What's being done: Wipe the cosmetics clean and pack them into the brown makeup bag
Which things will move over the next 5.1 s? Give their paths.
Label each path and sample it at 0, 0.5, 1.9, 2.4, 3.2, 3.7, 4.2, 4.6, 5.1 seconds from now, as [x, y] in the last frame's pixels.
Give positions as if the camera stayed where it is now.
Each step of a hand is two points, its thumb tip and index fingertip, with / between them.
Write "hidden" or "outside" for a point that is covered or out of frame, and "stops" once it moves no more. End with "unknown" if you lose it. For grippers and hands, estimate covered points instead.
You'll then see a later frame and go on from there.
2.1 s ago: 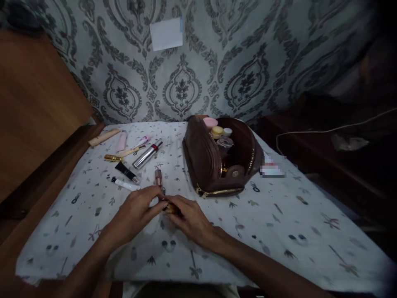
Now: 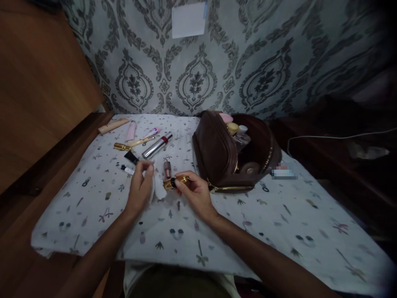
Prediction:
small dark bottle with gold label and cap: [174, 182] [181, 181] [176, 184] [174, 187] [171, 184] [165, 186] [178, 193] [291, 179] [306, 141]
white wipe: [158, 187] [173, 189] [165, 185] [164, 186] [158, 185] [148, 182] [147, 191] [218, 190] hidden
left hand: [152, 166]/[154, 166] [177, 192]/[176, 177] [172, 182]/[167, 190] [170, 180]/[164, 188] [165, 171]/[163, 178] [155, 168]/[151, 181] [162, 190]/[157, 174] [216, 186]/[229, 177] [255, 184]/[255, 187]
right hand: [174, 181]/[175, 178] [174, 184]/[175, 181] [174, 184]/[173, 185] [172, 185]/[171, 185] [177, 180]/[176, 181] [175, 191]/[175, 186] [195, 184]/[183, 194] [325, 177]/[294, 176] [311, 142]/[310, 141]

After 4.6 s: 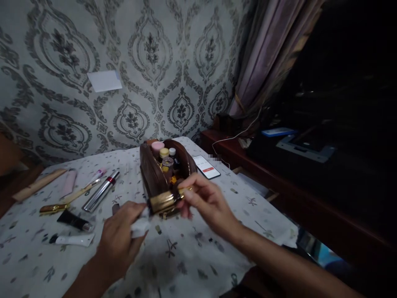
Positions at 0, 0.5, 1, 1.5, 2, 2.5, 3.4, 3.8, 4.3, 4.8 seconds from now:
small dark bottle with gold label and cap: [167, 199] [187, 159] [181, 167] [177, 167] [184, 156] [179, 160] [176, 161] [176, 161] hidden hidden
white wipe: [141, 224] hidden hidden hidden [173, 183] [174, 184] [174, 185] [175, 184] [153, 214] [119, 247]
left hand: [141, 220]/[148, 207] [177, 200]/[180, 202] [174, 202]/[179, 209] [168, 206]/[175, 213] [168, 179]/[173, 178] [167, 182]/[174, 178] [165, 183]/[173, 178] [165, 182]/[173, 177] [145, 213]/[154, 201] [121, 239]/[118, 252]
right hand: [181, 190]/[180, 190] [191, 159]/[192, 158] [182, 168]/[183, 165] [178, 167]/[179, 164] [183, 151]/[182, 151] [178, 159]/[180, 161] [179, 161]/[174, 161] [182, 158]/[173, 156] [187, 178]/[190, 183] [135, 237]/[136, 244]

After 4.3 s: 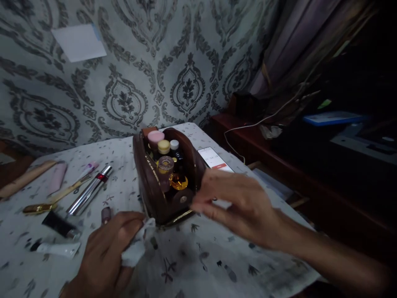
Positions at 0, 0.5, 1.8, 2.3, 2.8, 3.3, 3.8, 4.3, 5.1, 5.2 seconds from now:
white wipe: [138, 245] [95, 280] [57, 279] [61, 269] [72, 252] [102, 229] [143, 200] [118, 222] [91, 281] [87, 284]
pink lip gloss with clear cap: [106, 216] [106, 216] [63, 273] [75, 259] [96, 255] [185, 172] [164, 184] [138, 212] [108, 240] [99, 246]
left hand: [127, 242]/[140, 226] [99, 269]/[95, 285] [53, 249]/[64, 260] [55, 237]/[65, 250] [68, 225]/[81, 215] [141, 193]/[163, 172] [144, 189]/[154, 178] [120, 220]/[138, 194] [88, 239]/[112, 207] [73, 242]/[105, 209]
right hand: [188, 206]/[193, 212] [116, 269]/[118, 275] [58, 284]/[75, 260] [75, 265]/[85, 248] [116, 263]/[114, 242] [206, 167]/[213, 161] [154, 200]/[158, 168] [124, 227]/[134, 219] [90, 267]/[93, 244] [84, 275]/[91, 254]

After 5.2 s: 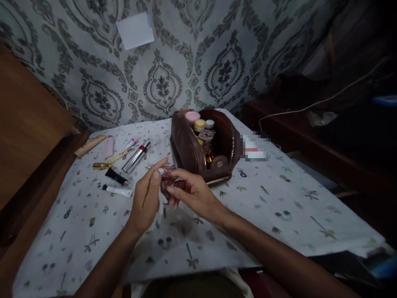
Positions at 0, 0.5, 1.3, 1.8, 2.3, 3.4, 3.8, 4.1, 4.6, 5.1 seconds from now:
white wipe: [163, 196] [151, 204] [147, 208] [147, 211] [148, 221] [140, 226] [144, 228] [142, 217] [136, 215] [139, 226]
pink lip gloss with clear cap: [167, 179] [156, 196] [152, 206] [152, 205] [151, 212] [151, 209] [151, 202] [150, 202] [148, 219] [148, 204]
left hand: [158, 169]/[167, 159] [146, 182]/[155, 172] [144, 200]/[155, 185] [146, 204]/[154, 189] [146, 208]/[147, 194] [144, 212]/[145, 212] [148, 223]/[151, 222] [141, 218]/[142, 216] [140, 209]/[143, 203] [142, 224]/[146, 216]
right hand: [164, 188]/[163, 182] [152, 199]/[153, 186] [147, 206]/[152, 195] [153, 197]/[161, 195] [148, 206]/[147, 196] [148, 213]/[150, 189] [150, 205]/[151, 200] [147, 219]/[148, 206] [144, 222]/[148, 208] [146, 219]/[150, 200]

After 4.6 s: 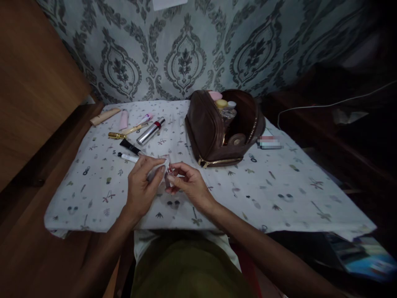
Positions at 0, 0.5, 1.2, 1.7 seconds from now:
white wipe: [159, 171] [161, 180] [161, 179] [169, 190]
pink lip gloss with clear cap: [169, 176] [170, 165] [169, 165] [178, 160]
left hand: [163, 167]/[167, 162] [163, 179]/[168, 173] [162, 178]/[167, 171] [175, 169]/[176, 160]
right hand: [167, 176]/[167, 170] [169, 174]/[170, 164] [170, 177]/[169, 164] [173, 176]/[173, 158]

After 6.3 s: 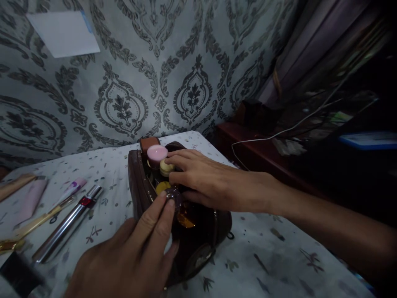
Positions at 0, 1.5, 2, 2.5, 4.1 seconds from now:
white wipe: [168, 243] hidden [113, 293] [114, 290] hidden
pink lip gloss with clear cap: hidden [174, 168] [156, 173] [154, 177] [154, 181]
right hand: [180, 191]/[171, 190] [177, 176]/[175, 172] [161, 182]/[155, 178] [161, 183]/[154, 179] unknown

